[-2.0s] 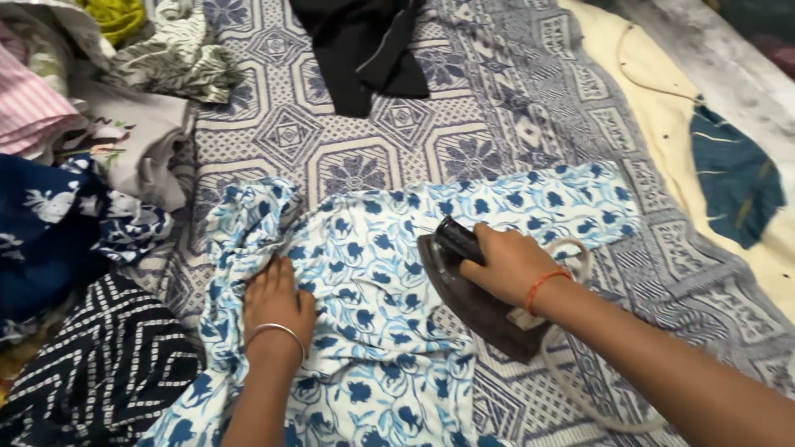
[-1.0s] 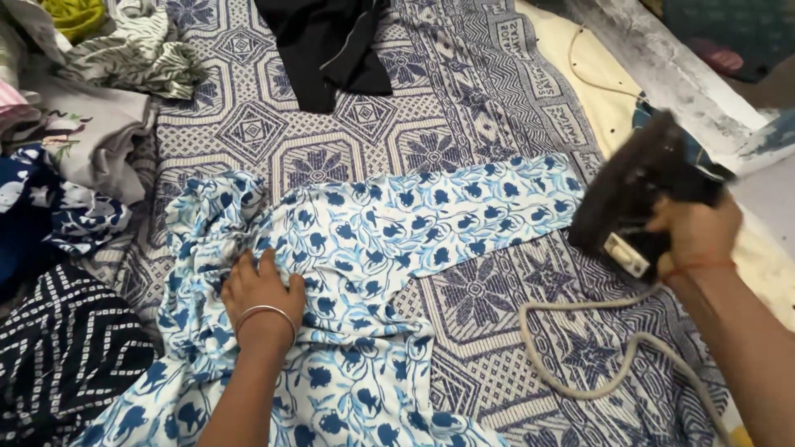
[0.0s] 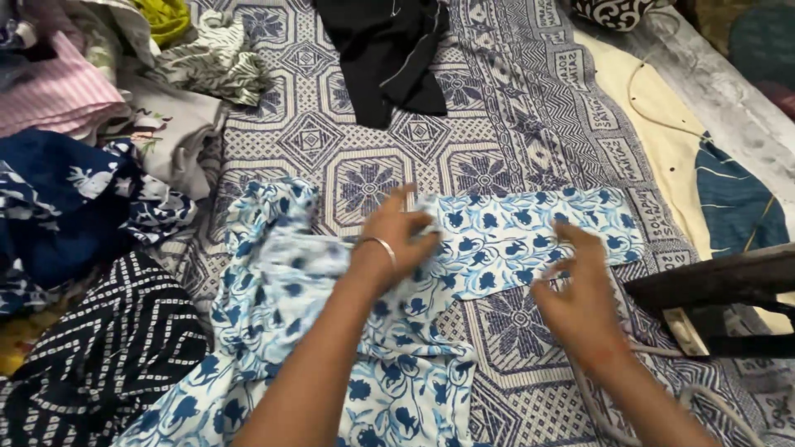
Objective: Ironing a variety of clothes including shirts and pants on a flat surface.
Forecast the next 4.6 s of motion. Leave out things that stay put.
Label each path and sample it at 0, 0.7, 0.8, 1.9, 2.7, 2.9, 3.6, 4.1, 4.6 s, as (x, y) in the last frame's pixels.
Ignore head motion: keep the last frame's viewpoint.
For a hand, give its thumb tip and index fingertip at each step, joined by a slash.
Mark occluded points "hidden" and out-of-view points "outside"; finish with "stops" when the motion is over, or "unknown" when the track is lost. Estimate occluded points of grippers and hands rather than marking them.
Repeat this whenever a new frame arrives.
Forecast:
black clothes iron: (720, 304) (720, 304) (720, 304) (720, 304) (720, 304) (720, 304) (720, 304) (696, 294) (427, 351)
white top with blue flowers: (366, 317) (407, 326) (414, 310) (422, 255) (422, 266) (416, 263) (423, 269) (424, 263) (441, 226)
left hand: (437, 237)/(429, 223) (356, 282)/(349, 255) (345, 258)/(336, 241) (320, 274)/(281, 281) (280, 290)/(246, 288) (276, 317)/(250, 305) (283, 306)/(246, 322) (260, 308)/(247, 315) (249, 311)/(240, 315)
right hand: (542, 285)/(561, 227) (599, 231)/(610, 234) (614, 227)/(613, 226) (526, 293)/(549, 286) (588, 310)/(566, 283) (577, 324)/(562, 294) unknown

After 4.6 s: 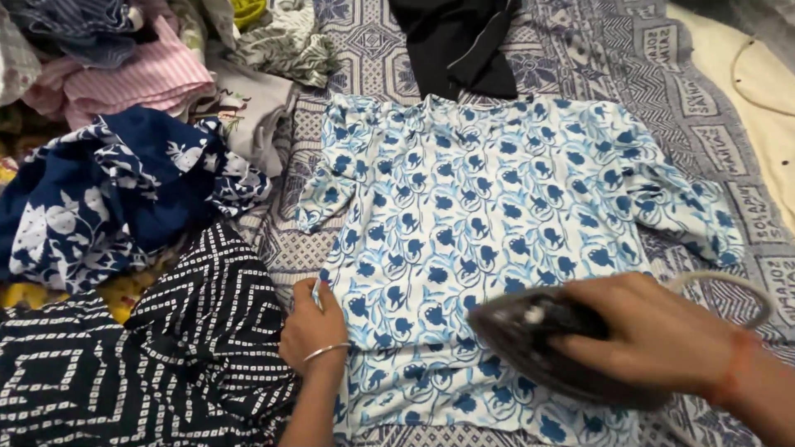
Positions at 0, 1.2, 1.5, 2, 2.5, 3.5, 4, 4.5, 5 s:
black clothes iron: (559, 345) (448, 227) (449, 186) (432, 134) (434, 126) (460, 121) (476, 112) (519, 116) (521, 129)
left hand: (323, 285)/(313, 288) (321, 276)/(306, 267) (381, 181)/(368, 148) (378, 98)/(367, 86) (381, 80)/(374, 88) (424, 118)/(417, 95) (427, 115)/(417, 91) (426, 117)/(414, 91) (490, 120)/(480, 117)
right hand: (562, 344)/(549, 308) (461, 233)/(467, 231) (463, 195)/(476, 191) (429, 145)/(444, 149) (426, 124)/(446, 126) (470, 131)/(493, 135) (490, 129)/(509, 130) (542, 130)/(563, 141) (537, 158)/(560, 169)

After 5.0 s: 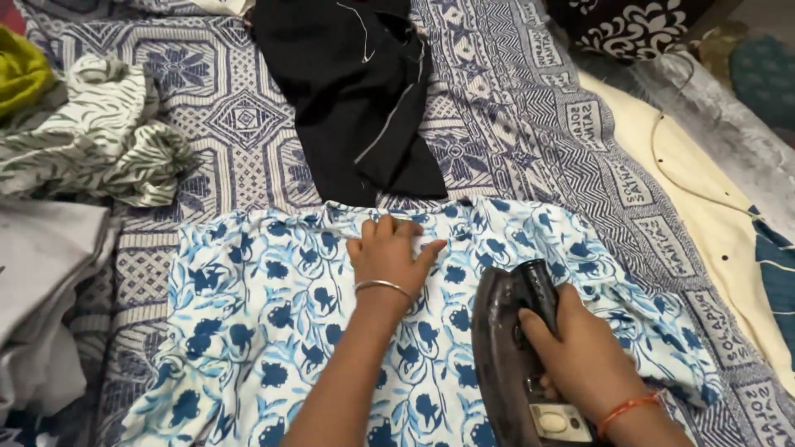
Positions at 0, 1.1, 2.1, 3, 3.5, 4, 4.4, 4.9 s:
black clothes iron: (528, 360) (511, 256) outside outside outside outside outside (476, 401)
white top with blue flowers: (422, 341) (422, 341) (422, 341) (445, 398) (524, 373) (561, 401) (541, 329) (568, 391)
left hand: (437, 243)/(421, 234) (441, 240)/(429, 243) outside outside outside (411, 426)/(387, 371) (347, 393)/(329, 375) outside
right hand: (516, 310)/(550, 321) (503, 214)/(522, 214) outside outside outside outside (486, 428)/outside (447, 345)/(471, 365)

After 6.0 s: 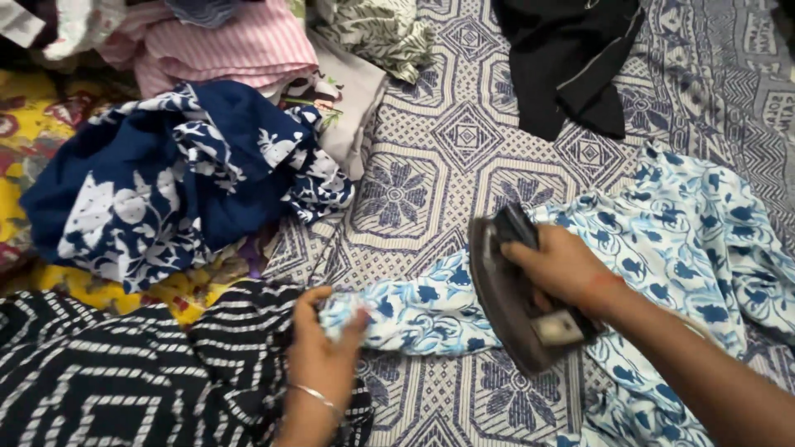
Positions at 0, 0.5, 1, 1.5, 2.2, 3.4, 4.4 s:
black clothes iron: (524, 288) (505, 338) (481, 287) (497, 333) (406, 323) (502, 290) (597, 310)
white top with blue flowers: (646, 273) (624, 274) stops
left hand: (356, 307)/(334, 298) (341, 366)/(316, 317) (348, 377)/(356, 340) (347, 388)/(315, 333) (345, 399)/(293, 325) (418, 310)/(397, 255) (428, 320)/(391, 261)
right hand: (506, 251)/(517, 266) (484, 311)/(495, 308) (463, 257)/(471, 258) (507, 353)/(475, 310) (409, 331)/(408, 313) (474, 252)/(491, 242) (595, 261)/(617, 269)

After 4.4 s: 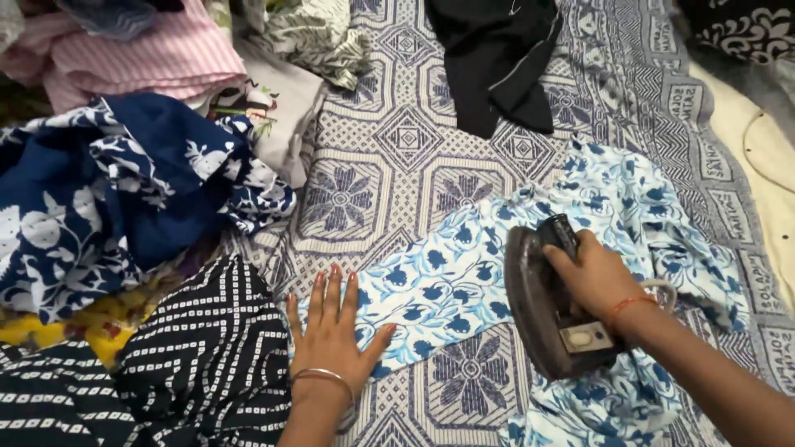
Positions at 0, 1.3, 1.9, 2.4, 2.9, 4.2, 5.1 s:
black clothes iron: (556, 298) (448, 320) (642, 328) outside outside outside outside
white top with blue flowers: (602, 261) (602, 261) (602, 261) (602, 261) (622, 274) (696, 301) (666, 173)
left hand: (391, 328)/(348, 272) (362, 324)/(339, 282) (360, 324)/(343, 281) (407, 287)/(387, 235) (558, 266)/(514, 200) (636, 259)/(611, 253) (322, 281)/(311, 265)
right hand: (548, 250)/(571, 256) (423, 299)/(440, 282) (594, 284)/(595, 287) outside outside (669, 383)/(674, 321) outside

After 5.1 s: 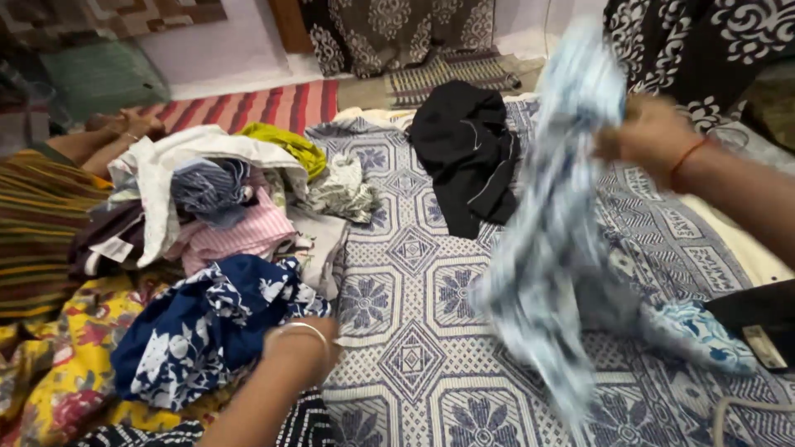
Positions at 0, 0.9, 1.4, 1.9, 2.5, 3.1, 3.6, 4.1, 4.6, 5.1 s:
white top with blue flowers: (559, 236) (527, 163) (516, 155) (532, 158) stops
white garment with green leaf print: (342, 189) (342, 189) (342, 189) (337, 179) (389, 194) (470, 254) (540, 281) (571, 302) (562, 297) (524, 278)
left hand: (336, 347)/(330, 341) (410, 318)/(382, 286) unknown
right hand: (591, 154)/(614, 144) (527, 244)/(548, 218) (464, 184)/(471, 176) (340, 204)/(329, 199) (446, 208)/(449, 202) (545, 245)/(537, 244) (662, 228)/(687, 221) (661, 258)/(623, 224) (600, 228)/(583, 243) (652, 190)/(653, 177)

